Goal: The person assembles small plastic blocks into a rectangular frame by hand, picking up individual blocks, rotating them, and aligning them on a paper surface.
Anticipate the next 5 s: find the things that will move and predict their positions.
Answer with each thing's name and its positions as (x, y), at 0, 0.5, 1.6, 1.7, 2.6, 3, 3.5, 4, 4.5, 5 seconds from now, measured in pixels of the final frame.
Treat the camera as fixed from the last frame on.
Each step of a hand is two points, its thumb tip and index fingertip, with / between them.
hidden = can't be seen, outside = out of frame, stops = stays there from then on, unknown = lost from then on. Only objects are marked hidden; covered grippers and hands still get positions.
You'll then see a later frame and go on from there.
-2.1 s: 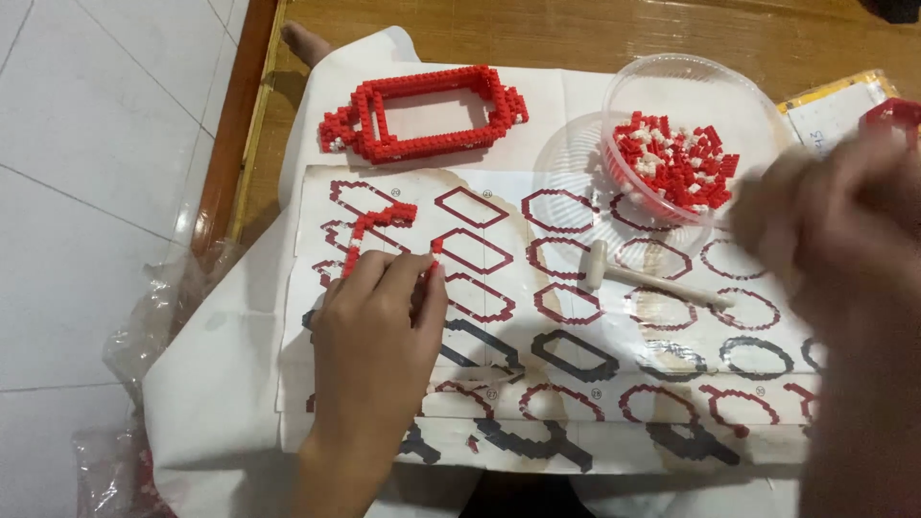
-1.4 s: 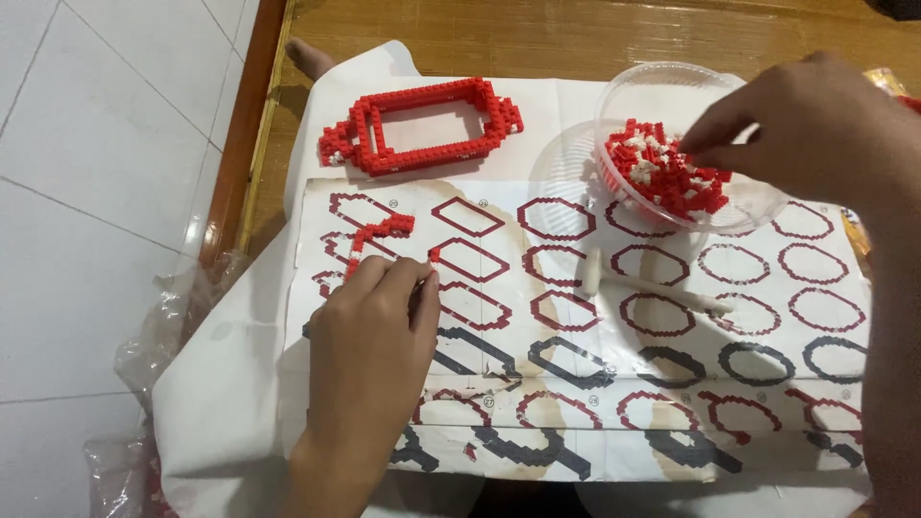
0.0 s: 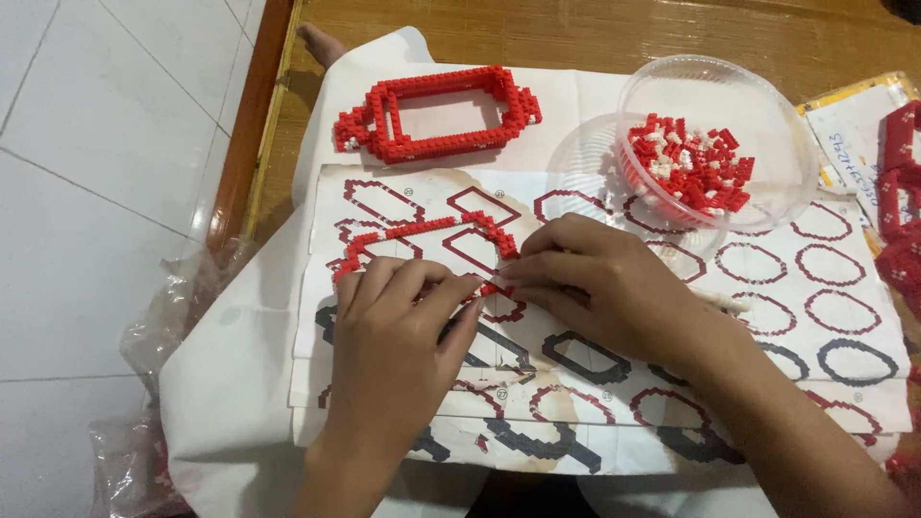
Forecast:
thin partly built red and white block frame: (424, 268) (427, 270) (423, 271) (423, 270) (394, 292) (399, 293) (494, 285) (505, 303) (491, 323) (491, 323)
left hand: (472, 307)/(475, 285) (477, 308)/(482, 291) (473, 311)/(481, 294) (476, 308)/(483, 294) (443, 287)/(434, 268) (447, 284)/(439, 258) (539, 255)/(530, 243) (546, 241)/(531, 241) (625, 162)/(602, 139) (607, 183)/(595, 167)
right hand: (525, 298)/(509, 285) (524, 300)/(515, 284) (524, 298)/(511, 283) (522, 302)/(510, 289) (663, 181)/(653, 155) (679, 170)/(667, 153) (727, 163)/(718, 146) (676, 182)/(653, 155) (656, 211)/(629, 185) (672, 201)/(653, 188)

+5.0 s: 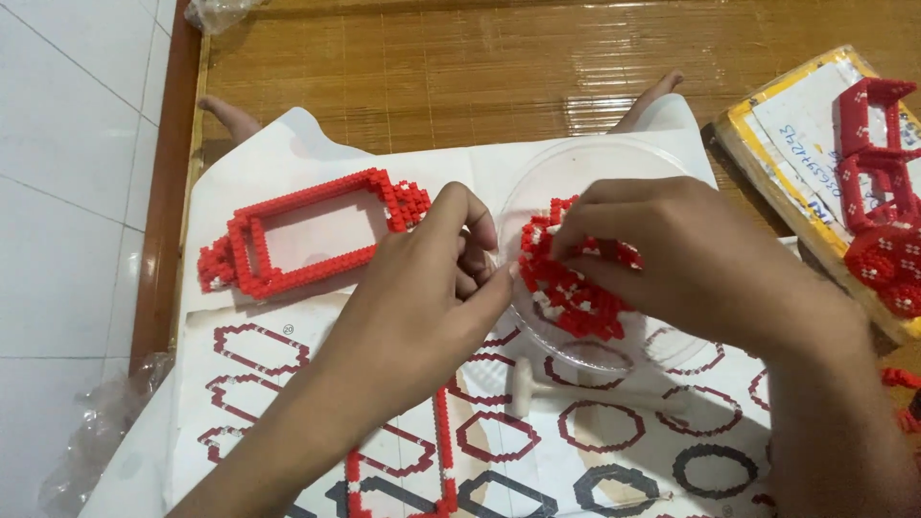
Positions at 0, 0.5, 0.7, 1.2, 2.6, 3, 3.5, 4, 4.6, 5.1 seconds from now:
thin partly built red and white block frame: (401, 439) (401, 439) (401, 439) (401, 439) (423, 449) (422, 447) stops
left hand: (502, 280)/(487, 260) (508, 296)/(495, 281) (507, 301)/(496, 285) (506, 288)/(497, 273) (414, 387)/(417, 365) (427, 382)/(426, 341) (420, 372)/(429, 349) (424, 370)/(429, 348) stops
right hand: (593, 273)/(571, 258) (605, 332)/(573, 309) (594, 317)/(574, 306) (588, 325)/(566, 303) (453, 425)/(445, 370) (454, 434)/(449, 370) (453, 429)/(445, 366) stops

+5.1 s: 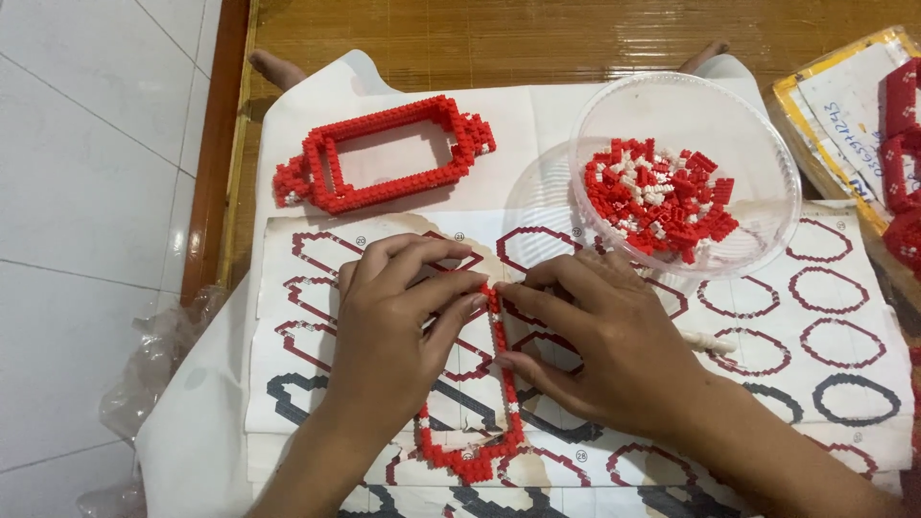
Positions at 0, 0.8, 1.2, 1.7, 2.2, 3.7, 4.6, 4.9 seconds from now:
thin partly built red and white block frame: (468, 376) (466, 376) (462, 379) (464, 378) (461, 378) (453, 375) (436, 377) (450, 376)
left hand: (484, 302)/(486, 282) (483, 297)/(485, 296) (472, 304)/(478, 292) (465, 303)/(477, 257) (470, 304)/(478, 270) (413, 300)/(421, 280) (425, 290)/(429, 243) (412, 290)/(424, 262)
right hand: (502, 360)/(500, 294) (504, 361)/(498, 300) (505, 363)/(500, 310) (504, 362)/(504, 323) (504, 363)/(506, 322) (667, 186)/(651, 173) (462, 291)/(458, 267) (505, 312)/(481, 275)

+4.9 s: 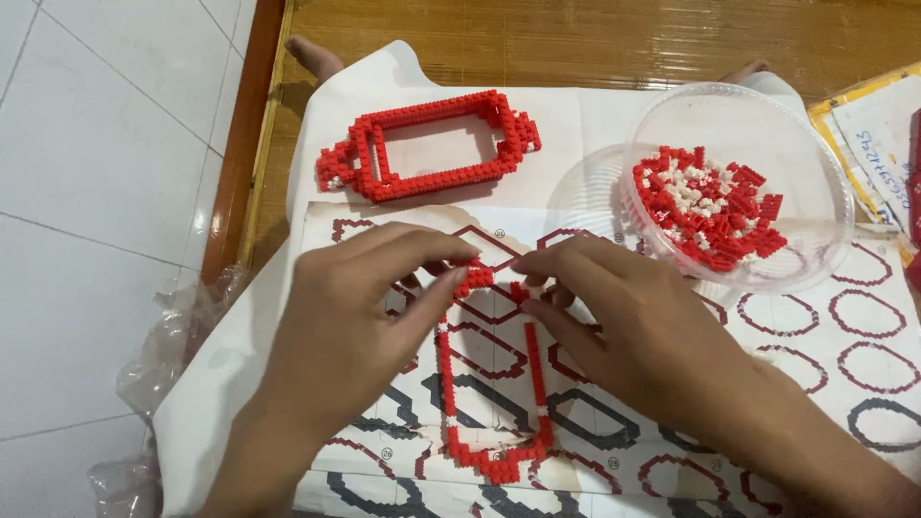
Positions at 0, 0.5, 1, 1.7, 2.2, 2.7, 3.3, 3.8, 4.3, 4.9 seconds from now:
thin partly built red and white block frame: (492, 374) (492, 376) (487, 377) (563, 394) (565, 401) (540, 363) (562, 365) (563, 357) (570, 366) (569, 366)
left hand: (456, 286)/(470, 258) (493, 308)/(503, 287) (479, 308)/(476, 269) (482, 384)/(475, 337) (487, 385)/(481, 342) (455, 370)/(445, 331) (461, 361)/(456, 345) (466, 361)/(485, 323) (481, 380)/(488, 352) (481, 379)/(488, 353)
right hand: (541, 314)/(521, 275) (525, 332)/(512, 276) (525, 333)/(512, 283) (511, 350)/(498, 318) (528, 354)/(520, 324) (532, 359)/(526, 329) (523, 352)/(512, 336) (533, 369)/(524, 342) (530, 368)/(519, 341) (527, 359)/(515, 336)

